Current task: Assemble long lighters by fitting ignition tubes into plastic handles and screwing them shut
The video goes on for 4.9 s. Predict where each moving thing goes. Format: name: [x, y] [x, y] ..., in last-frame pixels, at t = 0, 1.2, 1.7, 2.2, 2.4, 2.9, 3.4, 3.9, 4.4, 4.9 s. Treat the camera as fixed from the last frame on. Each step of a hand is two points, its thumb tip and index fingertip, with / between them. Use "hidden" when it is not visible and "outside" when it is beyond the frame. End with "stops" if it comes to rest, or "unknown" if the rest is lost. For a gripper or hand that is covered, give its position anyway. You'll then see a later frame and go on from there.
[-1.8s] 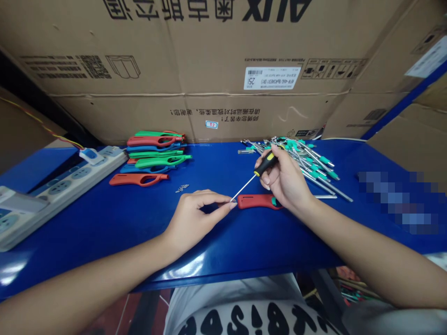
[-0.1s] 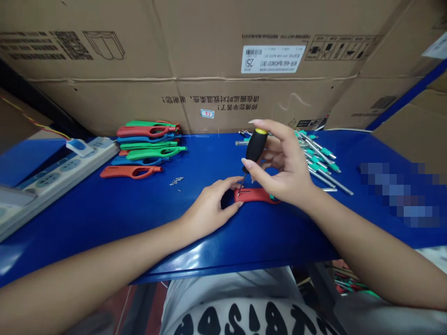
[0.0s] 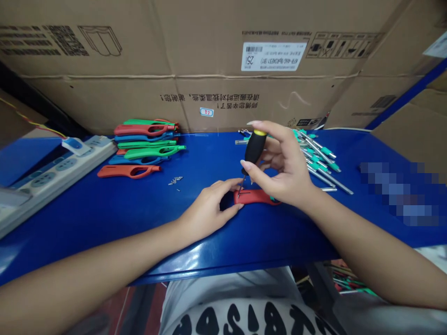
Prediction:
black and yellow screwdriver: [254, 153] [246, 167] [246, 164] [245, 163] [258, 168] [246, 162] [247, 168] [251, 170] [251, 169] [257, 166]
small screw: [240, 190] [238, 199] stops
left hand: [240, 205]/[246, 184] [240, 209]/[239, 203] stops
right hand: [245, 168]/[250, 127] [241, 188]/[239, 143] [241, 179]/[237, 141] [245, 169]/[232, 140] [242, 175]/[234, 147] [247, 171]/[229, 138] [253, 172]/[235, 145] [255, 172]/[237, 150] [247, 174]/[235, 149] [245, 177]/[237, 152]

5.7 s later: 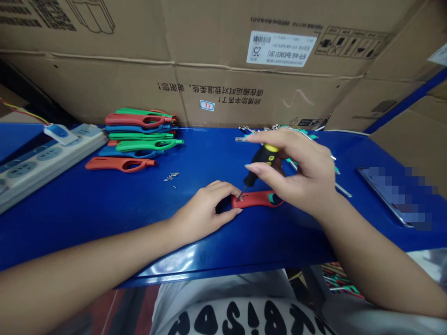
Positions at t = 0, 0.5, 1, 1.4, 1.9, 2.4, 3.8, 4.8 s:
black and yellow screwdriver: [262, 163] [272, 178] [261, 177] [265, 171] [253, 164] [252, 164] [259, 170] [261, 171]
right hand: [256, 166]/[244, 144] [250, 186]/[245, 162] [259, 173]/[246, 160] [251, 173]/[244, 154] [258, 164]/[240, 145] [263, 162]/[238, 137] [252, 173]/[243, 158] [251, 172]/[242, 154]

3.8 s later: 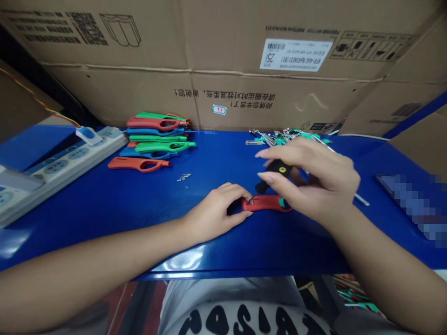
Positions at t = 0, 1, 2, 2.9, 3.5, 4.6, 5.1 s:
black and yellow screwdriver: [274, 174] [275, 175] [269, 169] [266, 175] [304, 136] hidden hidden
assembled red long lighter: [269, 203] [269, 203] [270, 203] [270, 204] [263, 202] [201, 136] [212, 130]
left hand: [251, 213]/[252, 205] [251, 212]/[253, 204] [251, 212]/[252, 205] [253, 211]/[253, 205] [240, 212]/[248, 198] [184, 138]/[192, 138] [198, 133]/[206, 130]
right hand: [266, 176]/[258, 161] [265, 176]/[257, 157] [273, 161]/[253, 144] [259, 180]/[249, 170] [301, 125]/[309, 121] [273, 155]/[272, 144] [287, 154]/[285, 152]

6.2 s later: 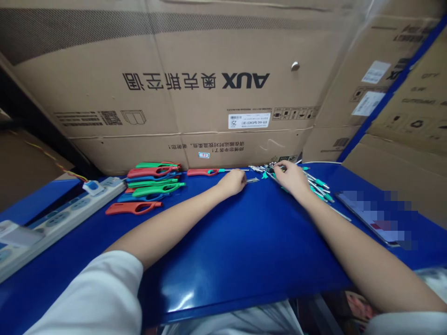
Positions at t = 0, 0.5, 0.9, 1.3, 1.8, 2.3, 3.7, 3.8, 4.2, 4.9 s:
red handle half shell: hidden hidden hidden hidden [154, 179] [165, 165] [224, 216] [224, 216] [228, 214] [229, 215]
red handle half shell: hidden hidden hidden hidden [154, 181] [165, 168] [233, 243] [229, 242] [234, 241] [231, 232]
left hand: [250, 185]/[249, 178] [229, 174]/[228, 166] [197, 167]/[201, 162] [157, 170]/[158, 165] [161, 176]/[155, 174] [167, 167]/[163, 170] [220, 224]/[224, 207] [223, 224]/[225, 209] [230, 249]/[231, 231] [225, 242]/[225, 228]
right hand: [277, 167]/[274, 168] [263, 174]/[259, 166] [266, 176]/[263, 169] [259, 183]/[258, 176] [260, 178]/[267, 171] [259, 173]/[259, 162] [242, 226]/[250, 229] [239, 233]/[252, 232] [270, 184]/[277, 188] [281, 176]/[283, 179]

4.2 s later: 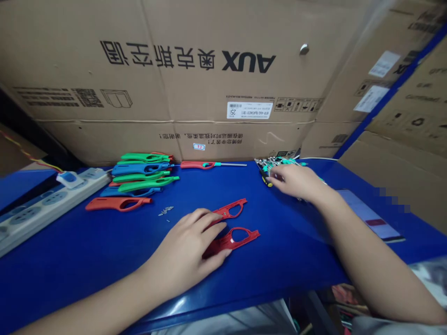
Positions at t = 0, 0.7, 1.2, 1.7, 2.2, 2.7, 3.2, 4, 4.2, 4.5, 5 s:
red handle half shell: [225, 211] [226, 213] [223, 206] [218, 204] [219, 209] stops
red handle half shell: [230, 241] [227, 230] [221, 225] [217, 221] [218, 228] [222, 225] [223, 225] [226, 223] [227, 224] stops
metal ignition tube with wires: hidden [285, 170] [270, 166] [247, 197] [249, 193] [253, 190] [244, 216] [254, 223] stops
left hand: [226, 249]/[228, 230] [221, 242]/[221, 226] [213, 233]/[217, 223] [213, 235]/[214, 219] [212, 240]/[214, 225] [225, 235]/[219, 204] [216, 223]/[223, 216] [220, 225]/[227, 222] stops
right hand: [269, 180]/[275, 184] [280, 172]/[281, 175] [271, 168]/[271, 167] [243, 201]/[244, 196] [248, 196]/[249, 192] [252, 194]/[253, 190] [247, 218]/[249, 221] [255, 224]/[260, 224] stops

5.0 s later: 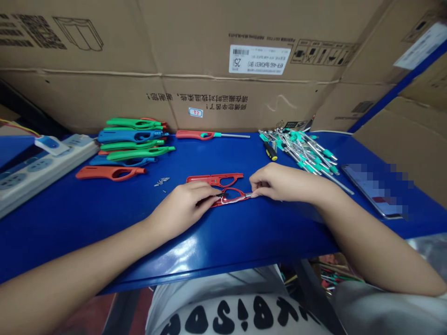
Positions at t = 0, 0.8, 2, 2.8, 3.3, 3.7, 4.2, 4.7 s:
metal ignition tube with wires: [251, 195] [234, 200] [235, 200] stops
left hand: [219, 198]/[225, 195] [217, 198]/[221, 197] [216, 198]/[221, 196] [215, 193]/[217, 193] [217, 196]/[219, 198] [214, 199]/[218, 200] [215, 211]/[214, 198] [216, 206]/[224, 192]
right hand: [255, 194]/[260, 197] [236, 201]/[233, 201] [236, 202]/[233, 201] [242, 199]/[243, 198] [242, 200]/[242, 200] [243, 201]/[242, 201] [242, 202]/[243, 202] [234, 194]/[238, 199]

